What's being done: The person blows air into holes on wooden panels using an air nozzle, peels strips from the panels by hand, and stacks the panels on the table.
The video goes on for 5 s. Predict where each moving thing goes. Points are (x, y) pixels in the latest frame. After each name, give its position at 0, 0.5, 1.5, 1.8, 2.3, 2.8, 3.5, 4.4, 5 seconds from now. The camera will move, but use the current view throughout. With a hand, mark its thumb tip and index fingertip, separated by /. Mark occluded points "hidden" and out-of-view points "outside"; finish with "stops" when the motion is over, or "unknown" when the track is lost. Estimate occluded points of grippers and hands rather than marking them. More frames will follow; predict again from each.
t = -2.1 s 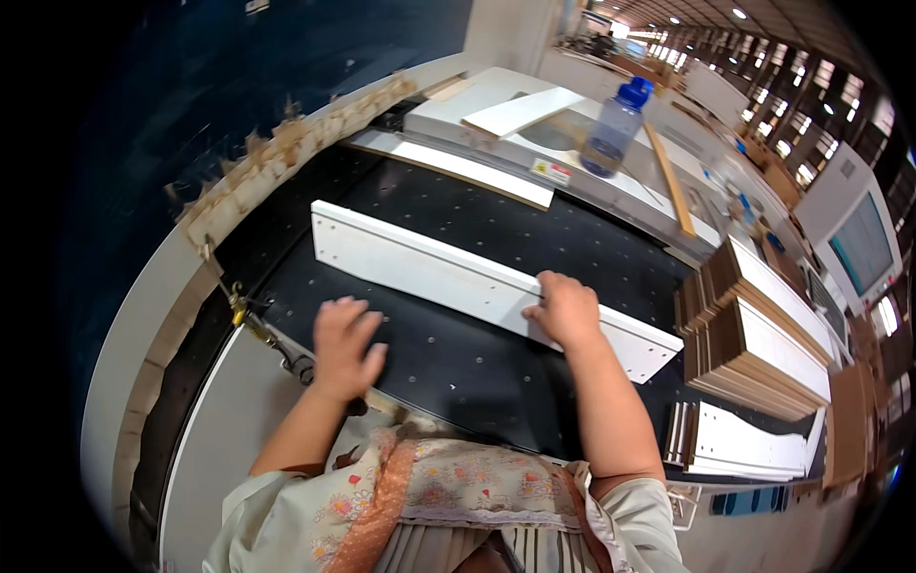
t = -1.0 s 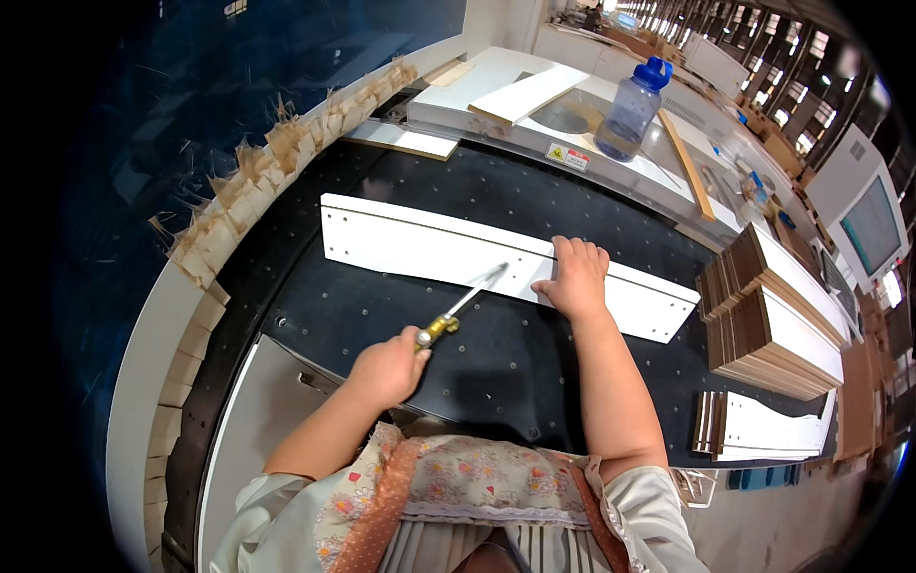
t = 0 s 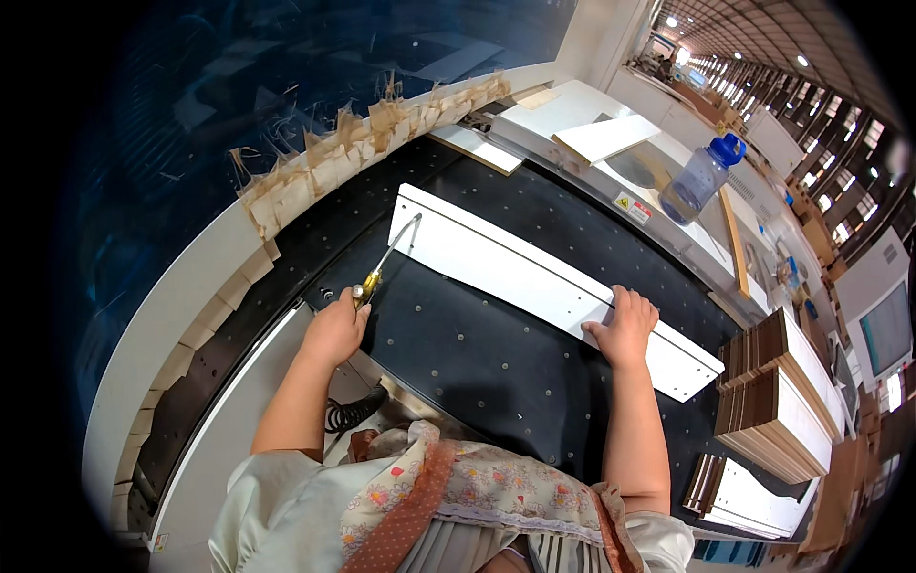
white curved panel with drilled holes: (561, 294) (560, 292) (558, 291) (558, 290) (558, 290) (568, 296) (568, 300) (792, 267) (726, 378)
yellow air blow gun with long nozzle: (368, 286) (353, 277) (357, 300) (348, 294) (349, 293) (455, 352) (457, 359) (485, 361) (490, 366)
left hand: (366, 307)/(352, 301) (354, 299)/(339, 296) (352, 320)/(337, 314) (344, 314)/(330, 307) (345, 313)/(329, 307) (445, 373)/(432, 361) (446, 378)/(437, 367) (468, 379)/(463, 358) (468, 383)/(456, 371)

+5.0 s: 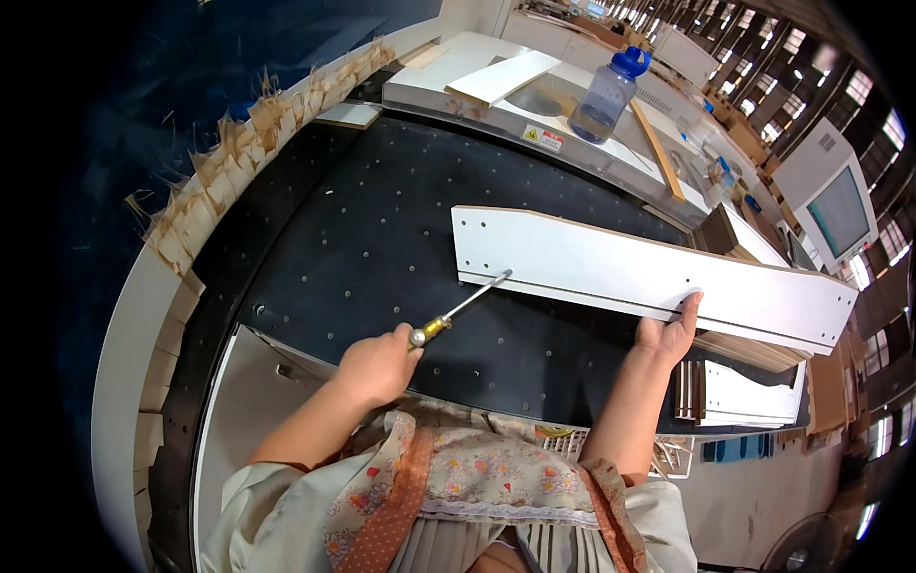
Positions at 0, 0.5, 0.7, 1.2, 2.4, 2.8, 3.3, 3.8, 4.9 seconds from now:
white curved panel with drilled holes: (680, 282) (680, 288) (679, 290) (682, 296) (683, 309) (683, 314) (688, 316) (749, 354) (753, 408)
yellow air blow gun with long nozzle: (431, 329) (418, 323) (404, 321) (406, 316) (418, 292) (409, 299) (403, 295) (356, 270) (201, 283)
left hand: (417, 354)/(402, 346) (405, 347)/(389, 341) (393, 343)/(377, 337) (394, 337)/(378, 331) (407, 315)/(391, 295) (397, 322)/(388, 304) (394, 317)/(380, 298) (349, 296)/(346, 291) (223, 288)/(208, 288)

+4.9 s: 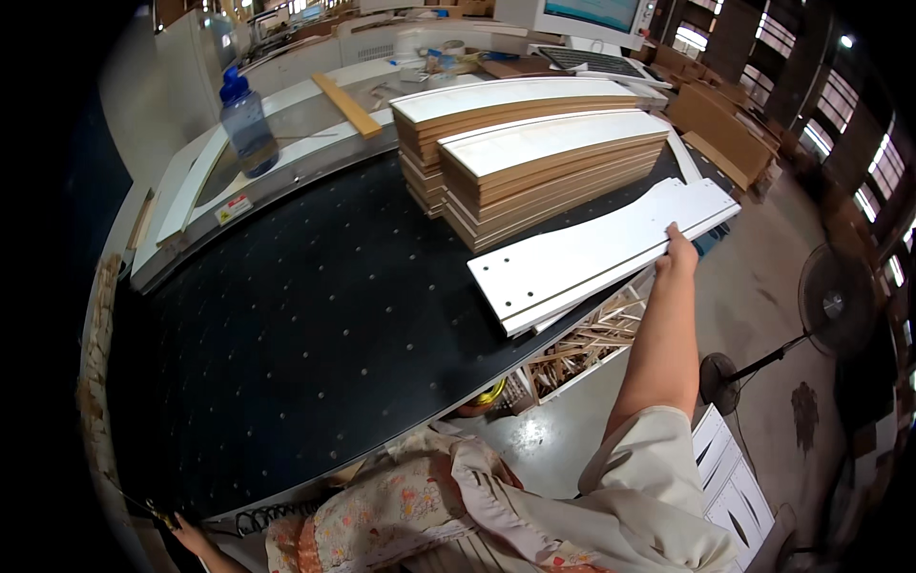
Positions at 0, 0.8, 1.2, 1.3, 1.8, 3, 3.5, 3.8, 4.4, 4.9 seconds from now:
white rectangular grooved panel: (522, 92) (522, 92) (522, 92) (522, 92) (522, 92) (526, 93) (512, 97) (371, 143) (251, 304) (254, 374)
left hand: (172, 510)/(169, 517) (169, 514)/(163, 520) (169, 514)/(163, 517) (174, 521)/(172, 522) (186, 515)/(180, 517) (282, 425)/(269, 404) (282, 418)/(269, 401) (196, 356)/(227, 335) (203, 474)/(209, 439) (160, 474)/(170, 443)
right hand: (671, 222)/(670, 224) (578, 252)/(595, 230) (583, 245)/(591, 232) (596, 243)/(601, 230) (477, 290)/(471, 279) (420, 144)/(449, 118) (394, 155)/(396, 155) (228, 311)/(227, 302) (322, 340)/(320, 322) (304, 334)/(299, 325)

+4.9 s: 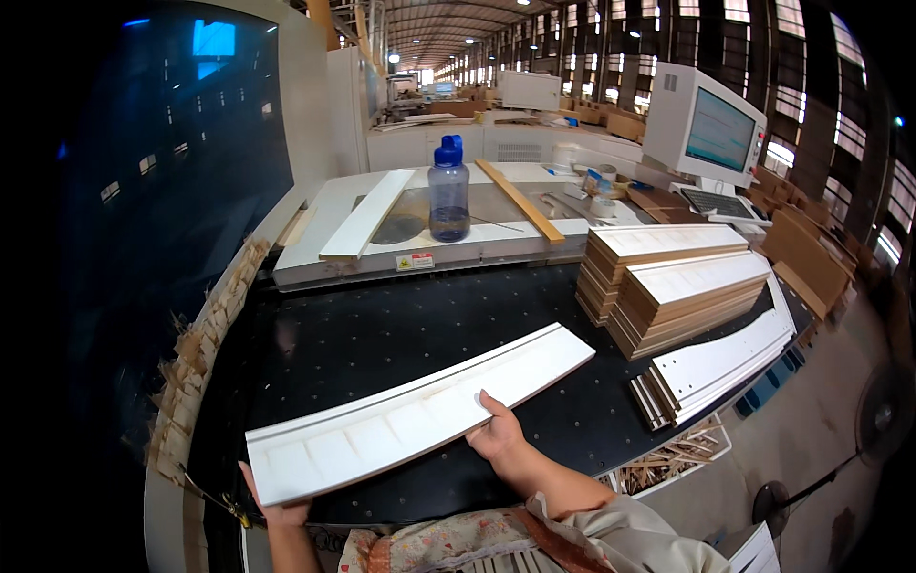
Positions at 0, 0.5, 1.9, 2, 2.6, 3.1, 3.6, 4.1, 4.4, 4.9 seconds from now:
white rectangular grooved panel: (429, 413) (419, 399) (404, 413) (411, 409) (421, 407) (419, 405) (431, 402) (422, 404) (416, 408) (410, 413)
left hand: (248, 459)/(275, 438) (341, 406)/(364, 389) (333, 421)/(355, 397) (334, 417)/(359, 394) (332, 418)/(357, 400) (332, 421)/(355, 403) (329, 426)/(350, 407) (330, 423)/(353, 401) (333, 417)/(357, 398) (335, 418)/(360, 397)
right hand: (480, 392)/(469, 383) (458, 395)/(442, 388) (460, 398)/(440, 398) (460, 398)/(439, 399) (452, 400)/(428, 400) unknown

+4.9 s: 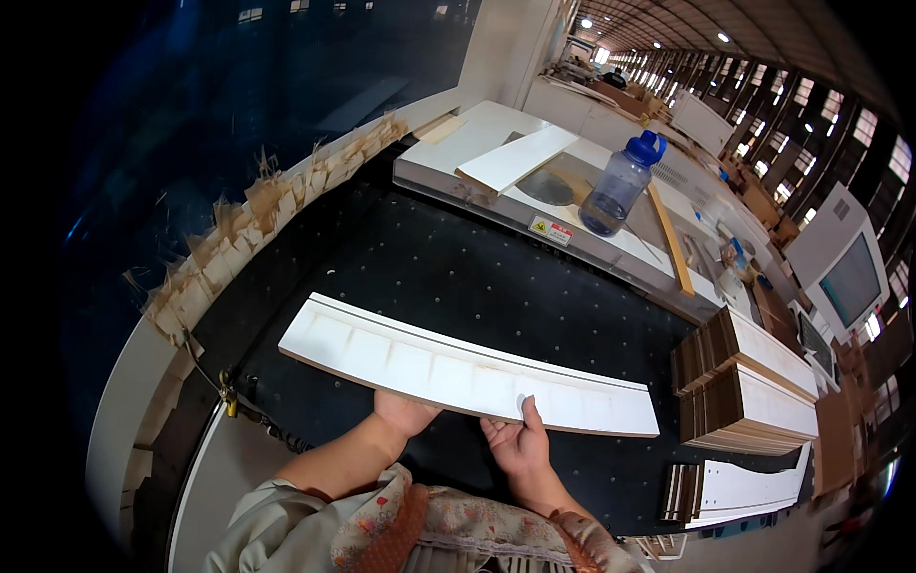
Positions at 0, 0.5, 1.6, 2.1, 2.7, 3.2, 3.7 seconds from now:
white rectangular grooved panel: (469, 380) (483, 380) (516, 375) (523, 375) (516, 372) stops
left hand: (394, 349)/(434, 341) (396, 349)/(434, 342) (406, 338)/(431, 334) (446, 348)/(453, 337) (451, 362)/(449, 342) (440, 367)/(438, 344) (425, 372)/(423, 350)
right hand: (533, 397)/(509, 389) (528, 395)/(504, 392) (514, 384)/(489, 371) stops

